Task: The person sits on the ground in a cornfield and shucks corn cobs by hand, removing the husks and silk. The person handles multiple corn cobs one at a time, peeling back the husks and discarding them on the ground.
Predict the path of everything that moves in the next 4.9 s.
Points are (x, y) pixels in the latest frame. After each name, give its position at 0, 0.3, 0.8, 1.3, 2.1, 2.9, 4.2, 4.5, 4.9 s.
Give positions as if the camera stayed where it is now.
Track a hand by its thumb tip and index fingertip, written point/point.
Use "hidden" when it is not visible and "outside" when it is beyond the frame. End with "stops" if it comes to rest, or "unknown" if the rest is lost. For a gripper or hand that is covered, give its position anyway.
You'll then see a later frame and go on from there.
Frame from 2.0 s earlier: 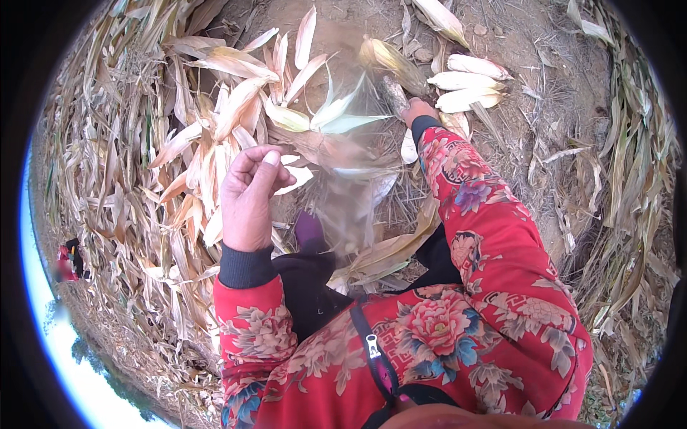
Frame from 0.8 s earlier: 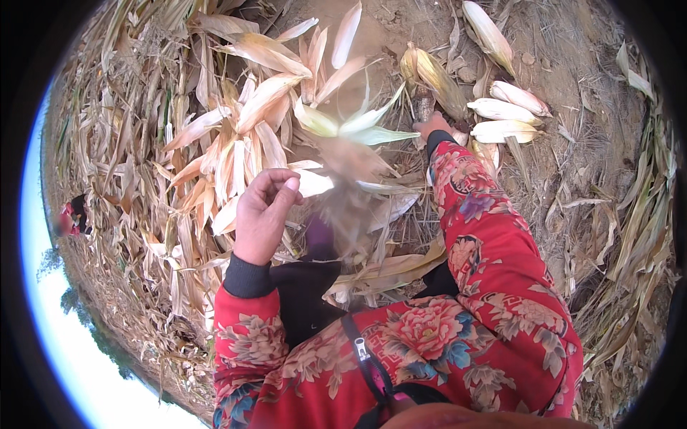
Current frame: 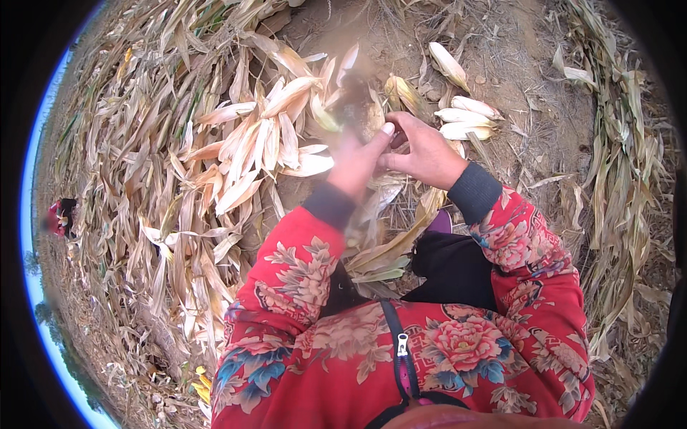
small corn cob with orange kernels: (363, 118) (407, 119) (410, 132) (386, 108) (389, 121) (393, 115) (401, 114) (382, 108) (337, 94)
left hand: (391, 127)/(374, 118) (420, 157)/(409, 128) (428, 172)/(405, 123) (384, 116)/(388, 121) (389, 127)/(383, 125) (379, 116)/(377, 120) (403, 135)/(382, 111) (376, 108)/(388, 108) (324, 87)/(352, 84)
right hand: (384, 150)/(392, 119) (446, 132)/(444, 119) (433, 141)/(434, 137) (418, 143)/(415, 132) (424, 123)/(441, 89) (481, 98)/(475, 89) (427, 104)/(426, 105) (440, 100)/(432, 92) (388, 143)/(384, 145)

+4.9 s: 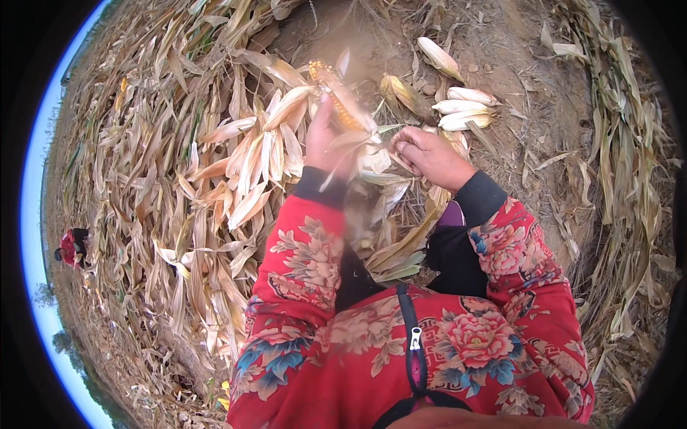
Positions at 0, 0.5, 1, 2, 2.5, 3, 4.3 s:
small corn cob with orange kernels: (337, 101) (394, 107) (399, 112) (394, 122) (388, 140) (407, 143) (411, 120)
dry gray-brown corn husk: hidden hidden hidden (375, 143) (370, 142) (390, 125) (296, 113)
left hand: (323, 94)/(351, 89) (385, 105)/(396, 104) (383, 115)/(391, 115) (343, 97)/(353, 93) (331, 88)/(346, 84) (353, 100)/(384, 101) (260, 104)/(269, 97)
right hand: (396, 145)/(392, 149) (408, 133)/(407, 122) (415, 133)/(416, 129) (402, 145)/(403, 123) (407, 163)/(402, 135) (393, 152)/(395, 123) (409, 141)/(421, 113)

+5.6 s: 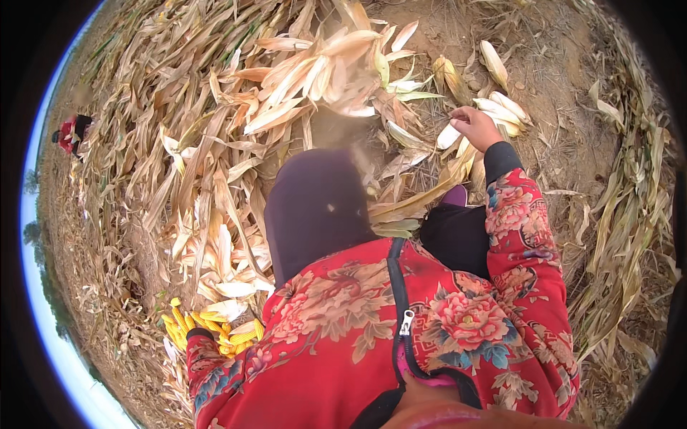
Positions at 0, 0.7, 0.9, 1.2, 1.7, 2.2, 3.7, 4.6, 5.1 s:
large corn cob with yellow-green husk and dark silk: (453, 80) (453, 80) (453, 80) (453, 80) (455, 79) (461, 106) (421, 89) (456, 79) (454, 76)
left hand: (219, 318)/(209, 315) (415, 85)/(413, 73) (396, 78)/(394, 68) (379, 74)/(376, 66) (401, 93)/(399, 84) (434, 107)/(442, 76) (407, 50)/(428, 62) (454, 101)/(445, 79) (456, 96)/(446, 72)
right hand: (451, 121)/(453, 115) (481, 142)/(481, 143) (463, 125)/(462, 127) (457, 101)/(466, 96) (453, 91)/(456, 95) (481, 91)/(461, 98) (417, 134)/(437, 143) (476, 93)/(472, 77) (472, 87)/(466, 79)

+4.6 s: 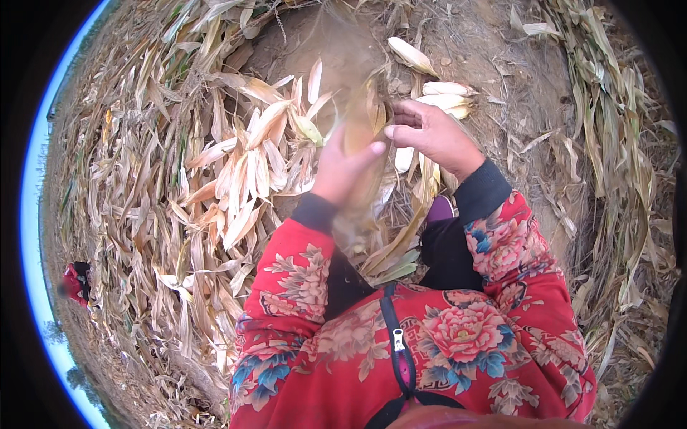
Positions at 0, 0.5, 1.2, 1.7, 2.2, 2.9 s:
large corn cob with yellow-green husk and dark silk: (365, 127) (361, 124) (355, 121) (275, 150) (289, 123) (301, 128)
left hand: (377, 144)/(360, 122) (375, 142)/(356, 117) (361, 126)/(350, 116) (229, 143)/(245, 126) (273, 106)/(268, 97) (273, 111)/(288, 104)
right hand: (391, 130)/(381, 110) (386, 121)/(377, 113) (378, 121)/(376, 107) (390, 149)/(379, 142) (416, 115)/(426, 92) (367, 190)/(362, 183)

